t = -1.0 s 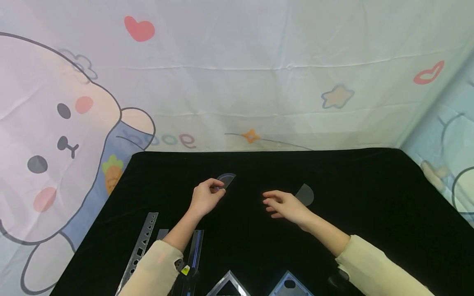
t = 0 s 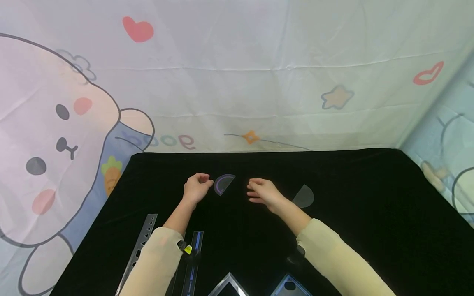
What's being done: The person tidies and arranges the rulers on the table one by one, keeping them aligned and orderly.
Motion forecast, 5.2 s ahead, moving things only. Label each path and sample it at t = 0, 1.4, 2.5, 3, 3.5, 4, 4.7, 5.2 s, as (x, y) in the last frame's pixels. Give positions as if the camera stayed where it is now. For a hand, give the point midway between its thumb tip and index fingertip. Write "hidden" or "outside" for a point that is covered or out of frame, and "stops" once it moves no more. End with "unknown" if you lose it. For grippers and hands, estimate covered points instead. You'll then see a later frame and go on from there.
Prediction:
purple-rimmed protractor: (223, 183) (223, 183) (227, 183) (229, 183) (228, 183) (230, 187) (234, 201) (240, 211)
left hand: (211, 177) (218, 172) (221, 175) (223, 175) (223, 176) (225, 178) (233, 187) (240, 196)
right hand: (248, 180) (235, 176) (234, 175) (235, 175) (235, 175) (239, 177) (243, 184) (245, 198)

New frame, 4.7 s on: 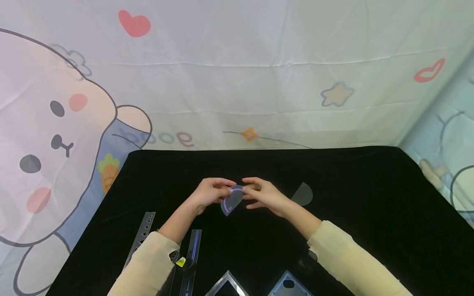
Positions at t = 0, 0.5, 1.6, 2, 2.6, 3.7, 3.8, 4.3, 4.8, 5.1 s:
purple-rimmed protractor: (233, 199) (239, 209) (260, 218) (269, 228) (288, 240) (322, 264) (324, 267) (336, 279) (343, 285) (346, 288)
left hand: (232, 185) (239, 194) (251, 208) (260, 216) (277, 227) (306, 250) (309, 252) (320, 263) (328, 269) (331, 270)
right hand: (242, 182) (244, 196) (265, 208) (272, 217) (287, 228) (317, 249) (319, 251) (330, 262) (338, 268) (342, 270)

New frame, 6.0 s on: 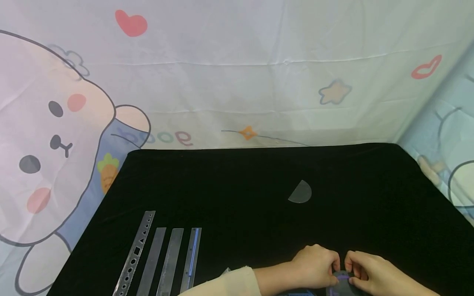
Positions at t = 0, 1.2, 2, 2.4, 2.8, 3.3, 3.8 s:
left hand: (329, 268) (316, 249) (291, 208) (285, 196) (284, 188) (283, 183) (287, 184)
right hand: (340, 270) (331, 247) (320, 211) (321, 197) (320, 189) (315, 186) (309, 184)

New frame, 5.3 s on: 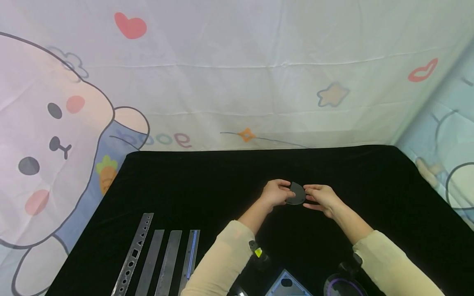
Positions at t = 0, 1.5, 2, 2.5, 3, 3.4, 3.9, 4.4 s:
clear gray protractor: (297, 194) (298, 193) (301, 200) (303, 204) (301, 198) (304, 202) (309, 208) (319, 216)
left hand: (288, 186) (290, 189) (288, 187) (290, 191) (289, 190) (292, 194) (296, 201) (306, 208)
right hand: (299, 186) (298, 185) (295, 187) (295, 191) (302, 191) (304, 193) (309, 198) (317, 205)

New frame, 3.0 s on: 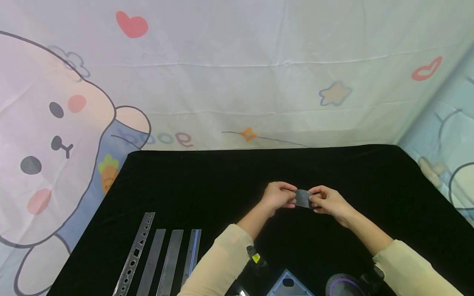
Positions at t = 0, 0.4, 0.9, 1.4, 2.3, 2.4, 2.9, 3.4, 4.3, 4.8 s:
clear gray protractor: (303, 198) (305, 202) (311, 208) (321, 216) (342, 230) (345, 233) (357, 244) (369, 253) (387, 273) (394, 282)
left hand: (291, 190) (293, 194) (298, 201) (308, 208) (327, 220) (329, 222) (341, 232) (351, 240) (370, 258) (377, 265)
right hand: (304, 191) (306, 193) (310, 197) (318, 205) (339, 218) (341, 220) (352, 230) (363, 237) (381, 256) (388, 264)

